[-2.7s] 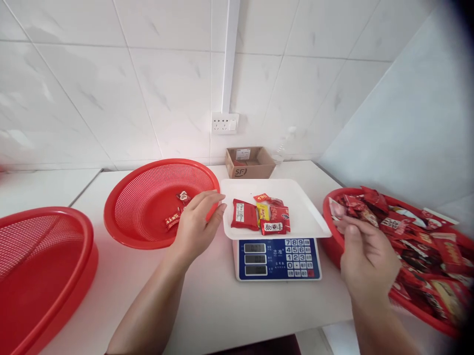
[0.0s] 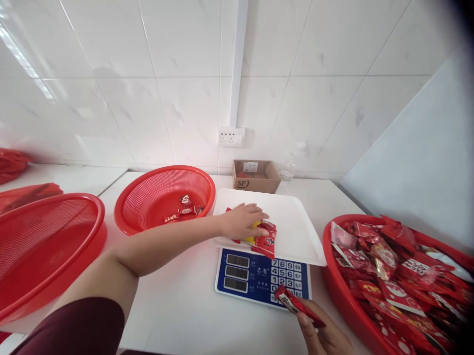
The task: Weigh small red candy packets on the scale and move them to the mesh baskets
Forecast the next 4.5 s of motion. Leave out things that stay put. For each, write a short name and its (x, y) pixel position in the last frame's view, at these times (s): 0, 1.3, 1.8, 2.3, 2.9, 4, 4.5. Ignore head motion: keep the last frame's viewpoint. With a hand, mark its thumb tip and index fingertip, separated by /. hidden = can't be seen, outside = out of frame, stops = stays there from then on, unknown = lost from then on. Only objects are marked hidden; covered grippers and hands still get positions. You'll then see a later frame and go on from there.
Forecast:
small red-orange candy: hidden hidden (258, 217) (241, 225) (240, 337) hidden hidden
dark red packet with white strip: (296, 306) hidden hidden (297, 306) (277, 301) (282, 307) (247, 327)
left hand: (267, 234)/(268, 220) (248, 224)/(260, 221) (251, 218)/(261, 217) (251, 236)/(258, 225) (245, 340)/(252, 337) (247, 252)/(242, 250) (254, 349)/(239, 346)

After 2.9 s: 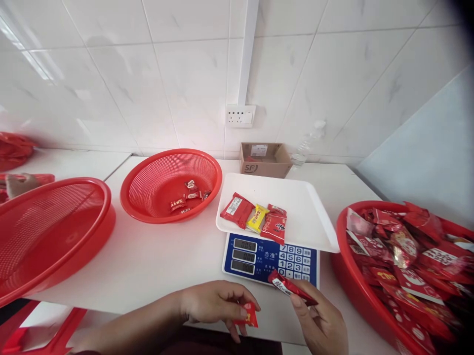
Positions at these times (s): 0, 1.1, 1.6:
dark red packet with white strip: (290, 288) (293, 292) (260, 312)
left hand: (253, 319)/(259, 315) (256, 237)/(250, 235) (262, 328)/(247, 322)
right hand: (291, 291)/(282, 284) (293, 295)/(286, 286) (256, 317)/(260, 324)

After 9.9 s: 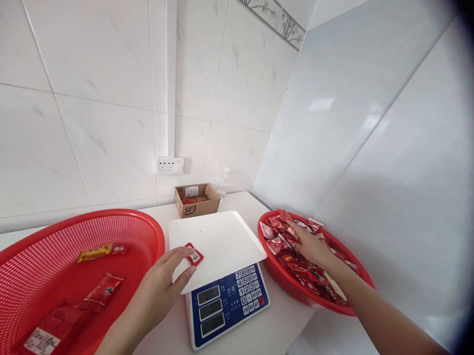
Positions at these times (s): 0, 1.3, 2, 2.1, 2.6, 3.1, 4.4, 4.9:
dark red packet with white strip: hidden (249, 234) (214, 258) (214, 258) (214, 258) (214, 258) (217, 257) (218, 253)
red and white KitKat packet: hidden (262, 252) (225, 245) (225, 244) (223, 240) (209, 237) (203, 249) (203, 249)
red and white KitKat packet: hidden hidden (237, 254) (237, 253) (230, 230) hidden hidden hidden
left hand: (192, 265)/(196, 254) (193, 270)/(198, 254) (205, 292)/(210, 263) (203, 289)/(206, 259) (207, 291)/(204, 264) (206, 289)/(201, 261) (214, 286)/(207, 258) (207, 281)/(200, 253)
right hand: (296, 242)/(285, 220) (246, 235)/(242, 232) (220, 236)/(216, 237) (221, 235)/(217, 236) (224, 231)/(224, 227) (218, 227)/(217, 226) (231, 258)/(212, 259) (224, 253)/(208, 251)

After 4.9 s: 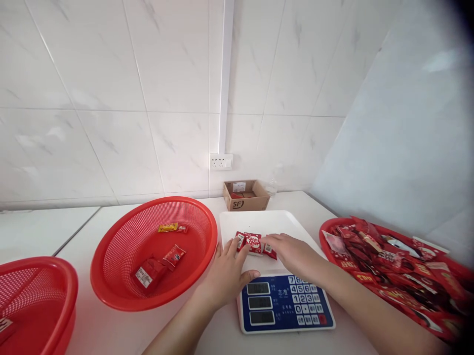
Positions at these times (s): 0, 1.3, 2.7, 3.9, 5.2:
red and white KitKat packet: (253, 243) (256, 257) stops
red and white KitKat packet: hidden (264, 236) (252, 236) stops
left hand: (257, 273)/(249, 246) (263, 287)/(262, 259) (243, 253)/(245, 239) unknown
right hand: (275, 251)/(257, 245) (260, 222)/(252, 223) (294, 250)/(284, 241) (363, 263)/(346, 260) (272, 236)/(268, 235)

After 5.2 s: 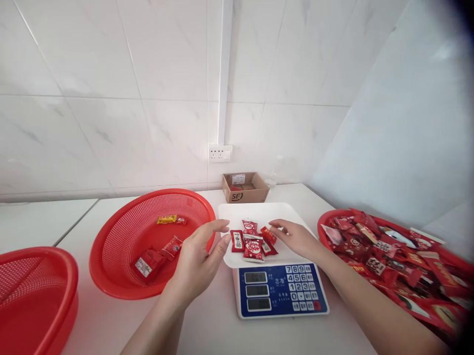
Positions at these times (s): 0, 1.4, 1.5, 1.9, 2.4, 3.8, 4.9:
left hand: (226, 236)/(228, 225) (230, 240)/(231, 229) (231, 246)/(232, 234) (237, 272)/(239, 257) (271, 286)/(264, 252) (274, 249)/(267, 229) (264, 250)/(261, 233)
right hand: (270, 227)/(266, 226) (330, 280)/(323, 274) (328, 279)/(321, 274) (318, 279)/(311, 275) (322, 286)/(313, 281) (303, 274)/(293, 267) (268, 242)/(259, 235)

